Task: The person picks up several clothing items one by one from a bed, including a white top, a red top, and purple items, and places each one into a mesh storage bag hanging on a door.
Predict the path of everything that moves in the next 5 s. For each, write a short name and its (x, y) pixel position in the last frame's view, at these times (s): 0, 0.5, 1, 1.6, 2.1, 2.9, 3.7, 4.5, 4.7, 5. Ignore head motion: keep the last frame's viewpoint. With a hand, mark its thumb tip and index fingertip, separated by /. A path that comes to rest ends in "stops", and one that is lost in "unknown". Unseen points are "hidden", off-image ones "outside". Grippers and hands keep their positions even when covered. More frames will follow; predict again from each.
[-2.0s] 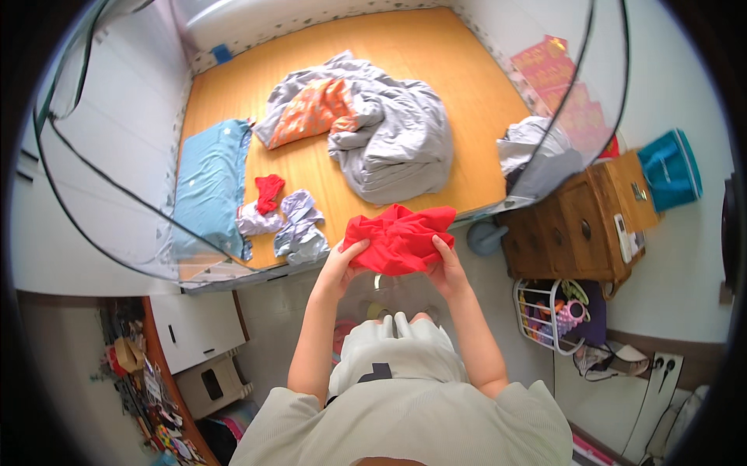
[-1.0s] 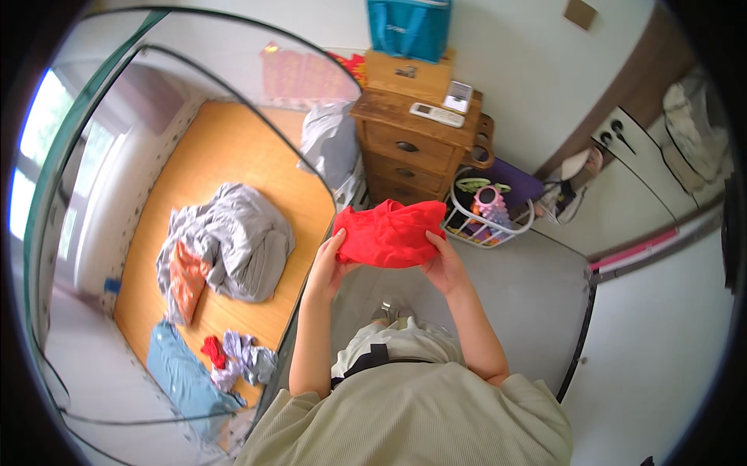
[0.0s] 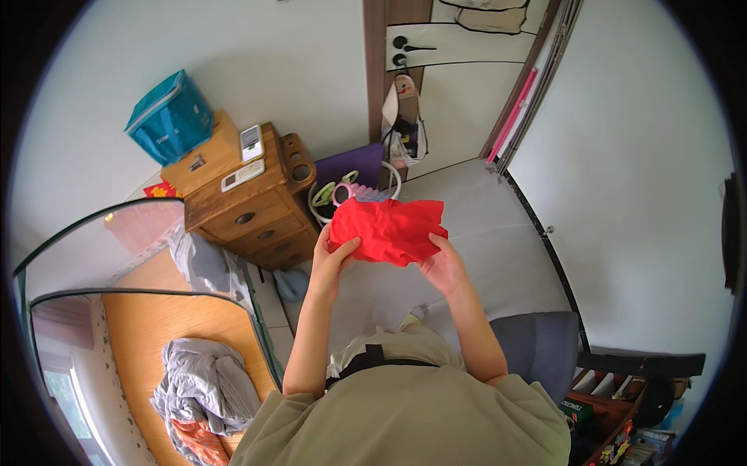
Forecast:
red garment: (388, 232) (454, 189) (468, 129) (469, 77) (496, 17) outside outside stops
left hand: (357, 238)/(347, 218) (434, 184)/(422, 168) (446, 106)/(442, 102) (451, 49)/(444, 42) (488, 6)/outside outside outside outside outside (450, 13)/(451, 12)
right hand: (431, 234)/(422, 223) (494, 194)/(490, 180) (504, 131)/(499, 122) (501, 80)/(496, 76) (520, 18)/(516, 14) outside outside outside (501, 0)/outside (480, 15)/(474, 11)

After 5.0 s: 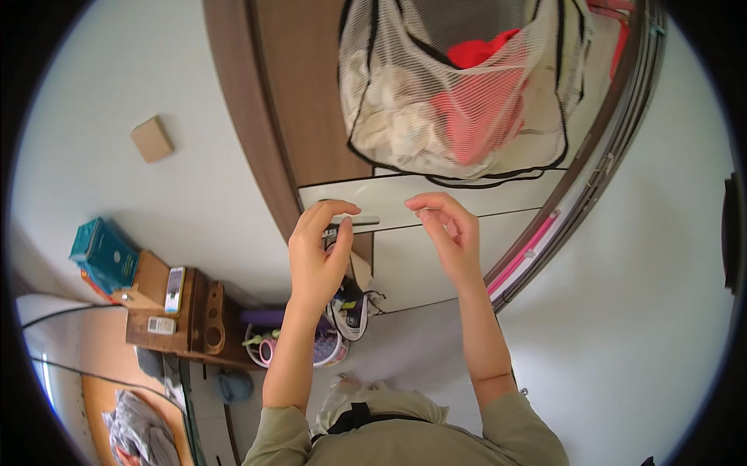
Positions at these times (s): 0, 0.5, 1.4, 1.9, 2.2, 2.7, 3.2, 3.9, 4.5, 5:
left hand: (344, 222)/(349, 214) (261, 311)/(265, 303) outside outside outside unknown
right hand: (422, 214)/(410, 204) (305, 294)/(294, 291) (189, 460)/(182, 457) outside outside unknown

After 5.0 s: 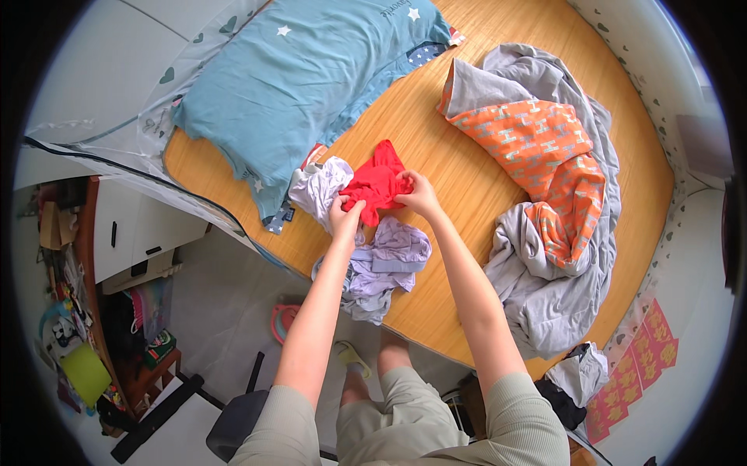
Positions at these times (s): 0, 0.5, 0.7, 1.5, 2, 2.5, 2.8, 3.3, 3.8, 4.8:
red garment: (377, 183) (390, 221) (396, 241) (418, 448) outside outside outside outside outside outside
left hand: (363, 200)/(352, 195) (363, 232)/(349, 221) (368, 250)/(355, 235) outside/(406, 462) outside outside outside outside outside outside
right hand: (397, 199)/(400, 178) (412, 235)/(419, 219) (422, 254)/(431, 239) (395, 448)/(415, 402) outside outside outside outside outside outside

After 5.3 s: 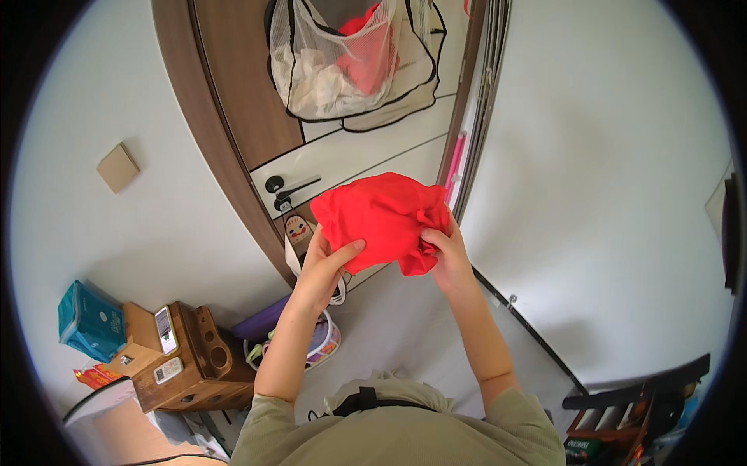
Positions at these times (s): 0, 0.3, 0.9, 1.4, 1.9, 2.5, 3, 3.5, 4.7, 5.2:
red garment: (383, 221) (402, 168) (385, 41) outside outside (319, 67) (300, 69) stops
left hand: (360, 240)/(347, 208) (386, 186)/(367, 157) (349, 58)/(344, 37) (316, 41)/(326, 15) (308, 26)/(310, 18) (324, 21)/(330, 12) (334, 48)/(334, 21) (348, 73)/(340, 45) (253, 280)/(243, 272) (244, 419)/(233, 415)
right hand: (423, 230)/(425, 196) (444, 172)/(436, 146) (432, 46)/(431, 32) outside outside (316, 44)/(304, 42) (387, 15)/(383, 9) (388, 62)/(385, 55) (271, 244)/(258, 239) (241, 384)/(226, 382)

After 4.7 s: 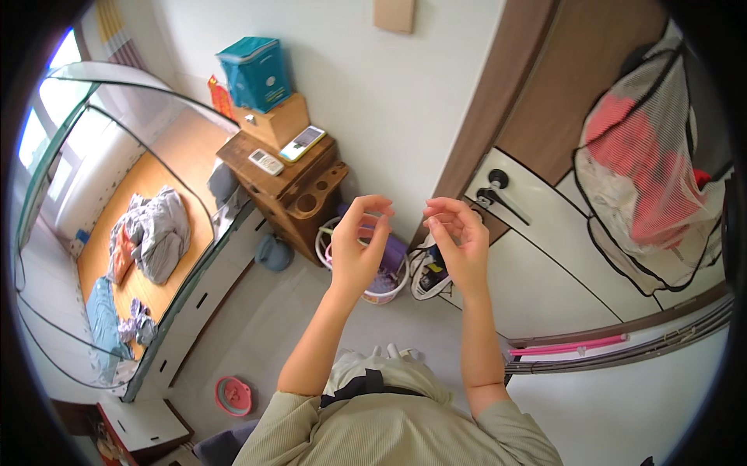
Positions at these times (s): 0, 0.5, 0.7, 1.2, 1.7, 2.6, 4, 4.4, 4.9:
left hand: (384, 220)/(387, 204) (242, 262)/(241, 250) (208, 277)/(206, 267) (157, 285)/(155, 280) (147, 299)/(145, 296) (114, 345)/(112, 341) (126, 332)/(126, 330) (138, 325)/(136, 323) (152, 320)/(150, 322)
right hand: (433, 220)/(431, 203) (274, 248)/(268, 233) (234, 258)/(226, 245) (172, 254)/(165, 250) (152, 270)/(147, 269) (114, 308)/(113, 308) (129, 301)/(131, 301) (147, 309)/(148, 306) (149, 308)/(153, 301)

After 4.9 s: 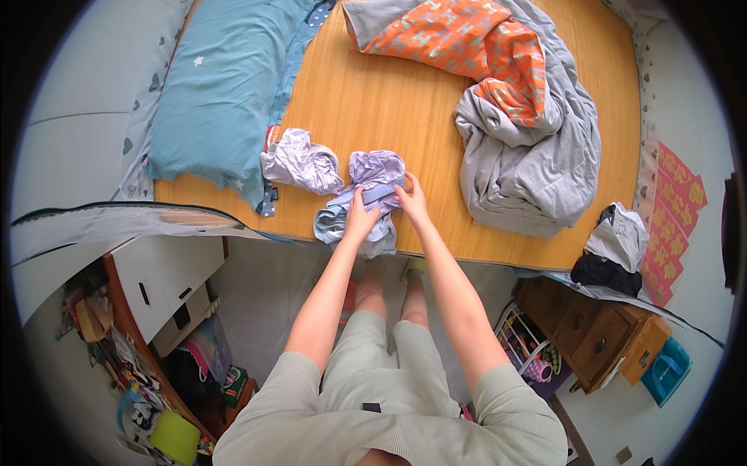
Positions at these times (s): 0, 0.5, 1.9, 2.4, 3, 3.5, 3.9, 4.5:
lavender garment with blue waistband: (377, 181) (375, 181) (490, 338) (546, 382) (547, 428) (544, 446) (545, 453) outside
left hand: (376, 206)/(359, 186) (384, 191)/(371, 181) (477, 390)/(497, 341) (535, 411)/(549, 383) (548, 422)/(556, 410) (560, 425)/(559, 420) (564, 430)/(561, 427) (547, 459)/(545, 455)
right hand: (393, 186)/(405, 172) (391, 184)/(394, 176) (519, 298)/(498, 278) (552, 364)/(555, 350) (543, 432)/(550, 419) (527, 458)/(535, 448) outside/(532, 460) outside

